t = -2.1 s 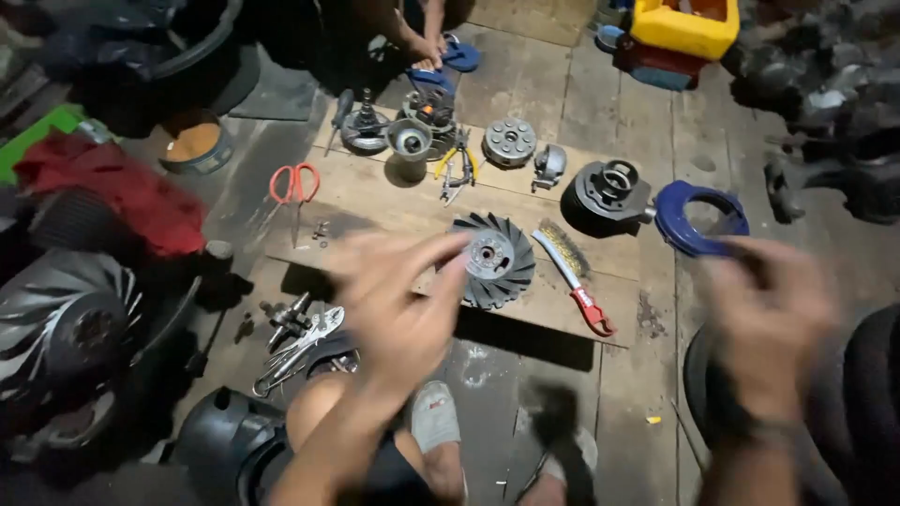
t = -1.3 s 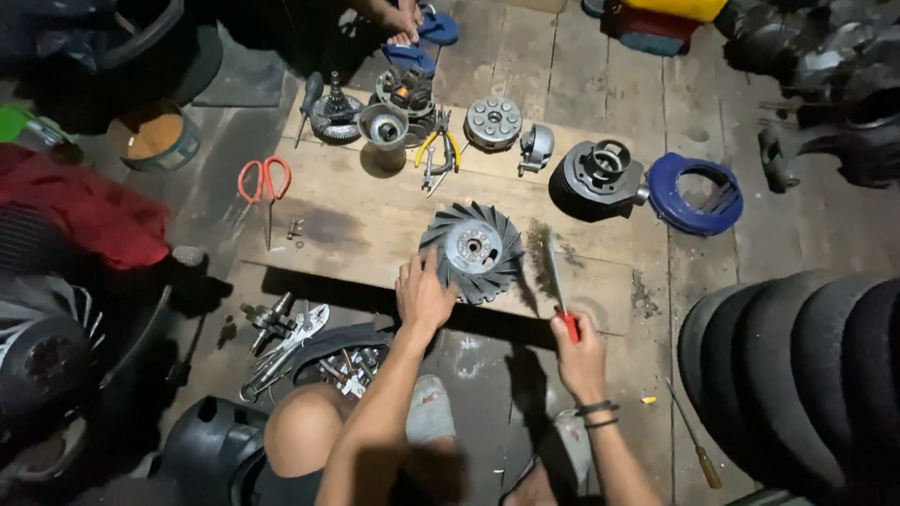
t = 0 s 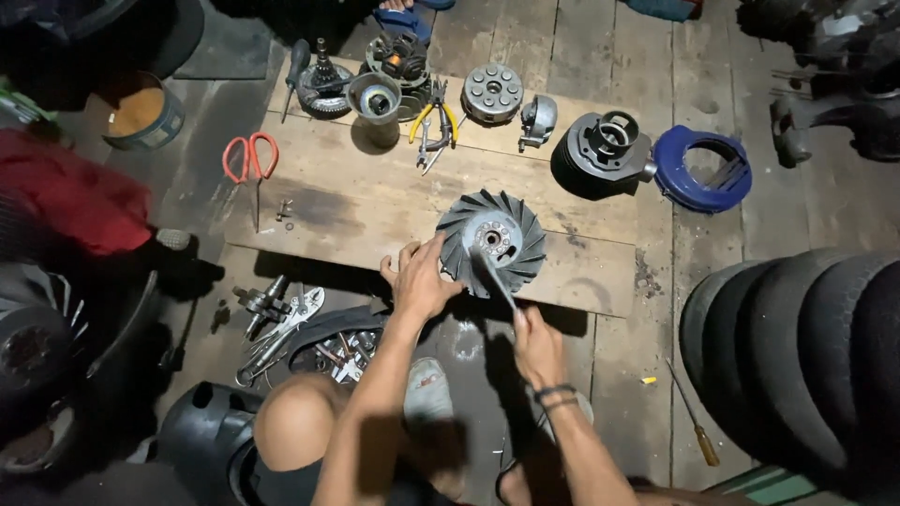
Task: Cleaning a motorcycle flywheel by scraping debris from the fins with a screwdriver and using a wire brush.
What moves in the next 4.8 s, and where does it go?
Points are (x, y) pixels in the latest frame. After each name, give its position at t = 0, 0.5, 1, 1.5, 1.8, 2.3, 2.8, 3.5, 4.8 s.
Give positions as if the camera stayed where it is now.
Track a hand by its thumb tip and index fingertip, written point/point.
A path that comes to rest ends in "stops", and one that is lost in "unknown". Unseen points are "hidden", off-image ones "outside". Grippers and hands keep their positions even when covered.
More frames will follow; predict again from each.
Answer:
red-handled wire brush: (502, 290) (501, 298) (503, 294) (500, 283) (532, 312) (526, 319) (528, 320) (503, 294) (519, 306)
right hand: (518, 316)/(520, 329) (518, 324)/(520, 331) (521, 320)/(526, 333) (520, 310)/(526, 328) (547, 336)/(553, 348) (539, 349)/(546, 360) (541, 347)/(546, 357) (521, 343)/(525, 335) (535, 332)/(544, 356)

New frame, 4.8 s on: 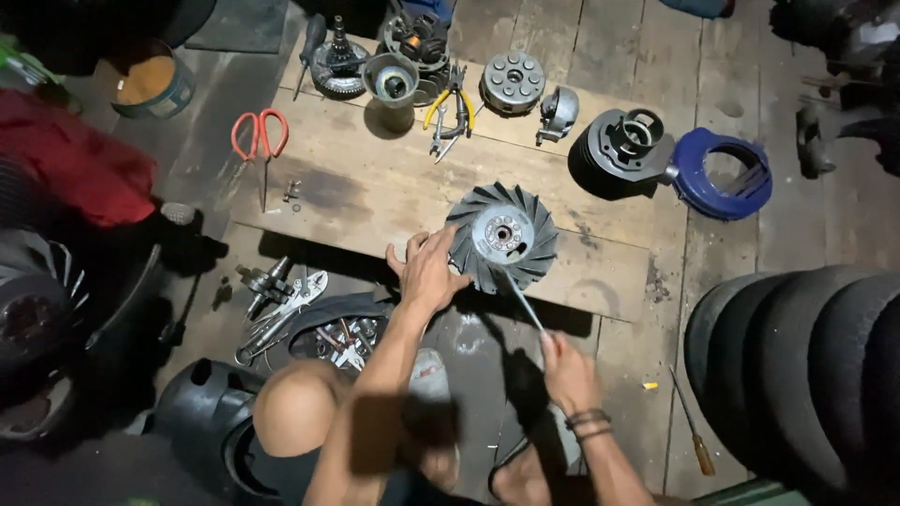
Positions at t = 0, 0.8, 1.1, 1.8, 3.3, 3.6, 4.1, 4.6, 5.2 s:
red-handled wire brush: (527, 308) (509, 288) (508, 286) (541, 328) (548, 314) (535, 297) (501, 255) (489, 238) (494, 239)
right hand: (541, 335)/(548, 360) (525, 319)/(537, 339) (524, 316)/(536, 337) (554, 355)/(564, 373) (555, 351)/(567, 357) (564, 340)/(554, 309) (524, 298)/(511, 263) (508, 281)/(497, 250) (514, 282)/(503, 251)

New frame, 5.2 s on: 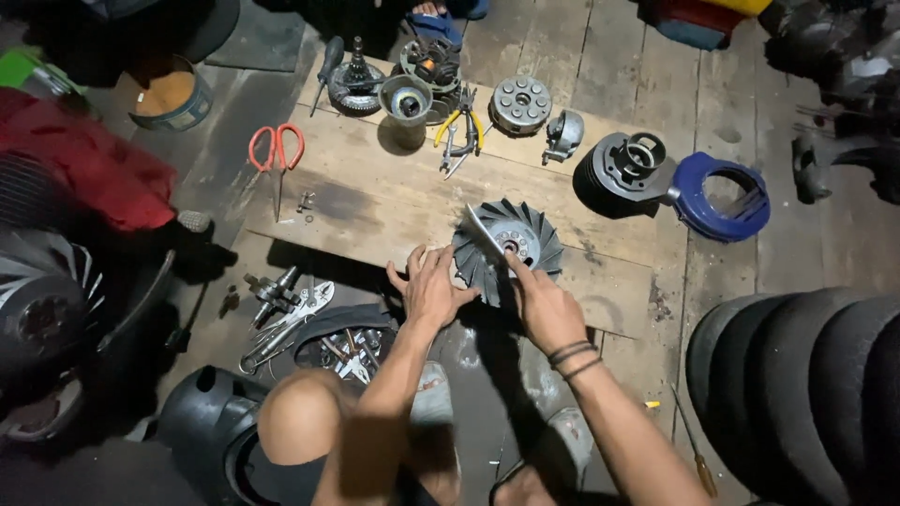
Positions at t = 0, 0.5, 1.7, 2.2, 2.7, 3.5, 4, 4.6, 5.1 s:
red-handled wire brush: (499, 249) (492, 240) (490, 233) (498, 242) (511, 266) (487, 233) (520, 282) (526, 253) (533, 283)
left hand: (476, 289)/(453, 248) (477, 288)/(451, 249) (480, 287)/(451, 250) (482, 290)/(452, 255) (489, 291)/(455, 265) (489, 282)/(455, 272) (497, 291)/(456, 276) (470, 275)/(457, 276) (458, 270)/(460, 256)
right hand: (519, 291)/(508, 261) (512, 280)/(504, 252) (505, 270)/(497, 243) (517, 283)/(503, 247) (534, 309)/(520, 271) (504, 273)/(493, 240) (543, 324)/(529, 284) (536, 295)/(532, 261) (552, 324)/(544, 288)

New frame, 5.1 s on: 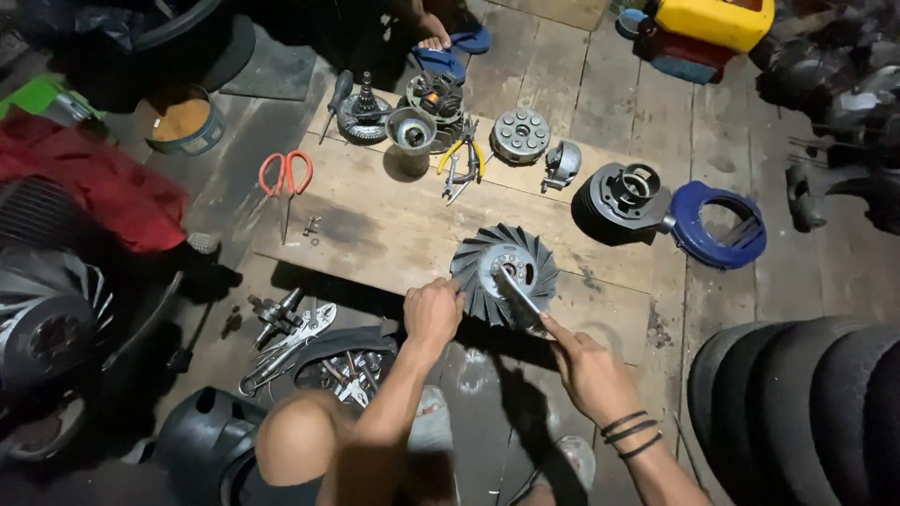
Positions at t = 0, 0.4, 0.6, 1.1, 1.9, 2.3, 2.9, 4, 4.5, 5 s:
red-handled wire brush: (534, 309) (498, 267) (498, 273) (534, 315) (488, 263) (535, 282) (568, 297) (537, 308) (530, 316) (495, 282)
left hand: (460, 295)/(463, 281) (466, 300)/(460, 308) (471, 307)/(465, 310) (480, 307)/(458, 285) (485, 305)/(454, 277) (492, 305)/(455, 285) (490, 309)/(458, 289) (456, 288)/(449, 272) (473, 310)/(467, 310) (474, 311)/(466, 319)
right hand: (553, 351)/(545, 315) (510, 302)/(502, 274) (515, 309)/(507, 278) (555, 356)/(541, 325) (502, 297)/(492, 267) (547, 327)/(546, 287) (573, 335)/(579, 301) (553, 353)/(552, 315) (552, 362)/(544, 323) (520, 326)/(502, 292)

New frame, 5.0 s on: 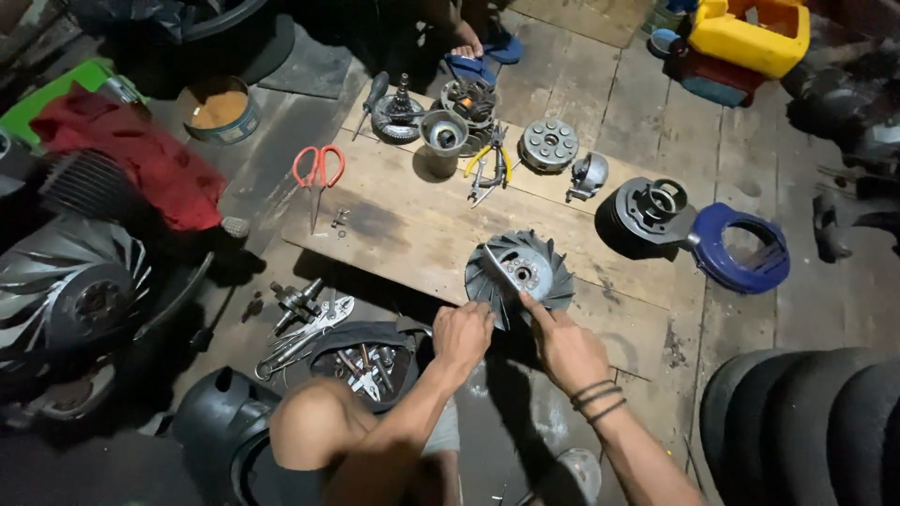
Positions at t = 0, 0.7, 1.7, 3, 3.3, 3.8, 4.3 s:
red-handled wire brush: (516, 287) (549, 314) (529, 306) (533, 304) (507, 285) (503, 270) (521, 296)
right hand: (538, 332)/(523, 297) (571, 358)/(558, 326) (548, 354)/(532, 311) (554, 348)/(539, 309) (528, 328)/(513, 292) (521, 310)/(507, 277) (544, 338)/(527, 301)

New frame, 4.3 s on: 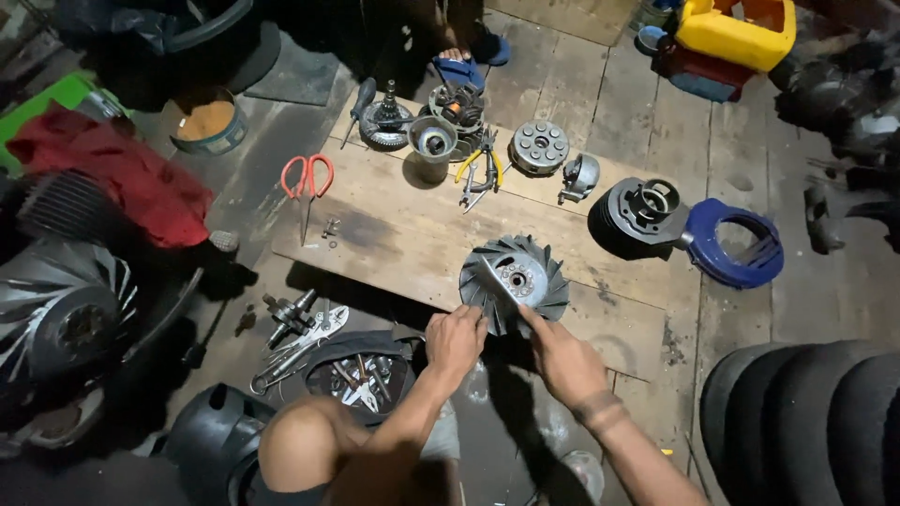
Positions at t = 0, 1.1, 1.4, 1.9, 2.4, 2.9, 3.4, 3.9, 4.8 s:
red-handled wire brush: (515, 301) (512, 297) (530, 321) (524, 317) (528, 317) (524, 309) (497, 282) (536, 331) (508, 292)
right hand: (539, 343)/(520, 306) (530, 340)/(517, 305) (556, 364)/(539, 324) (554, 360)/(533, 323) (558, 359)/(537, 323) (552, 358)/(532, 318) (518, 329)/(502, 289) (572, 381)/(545, 340) (536, 335)/(515, 297)

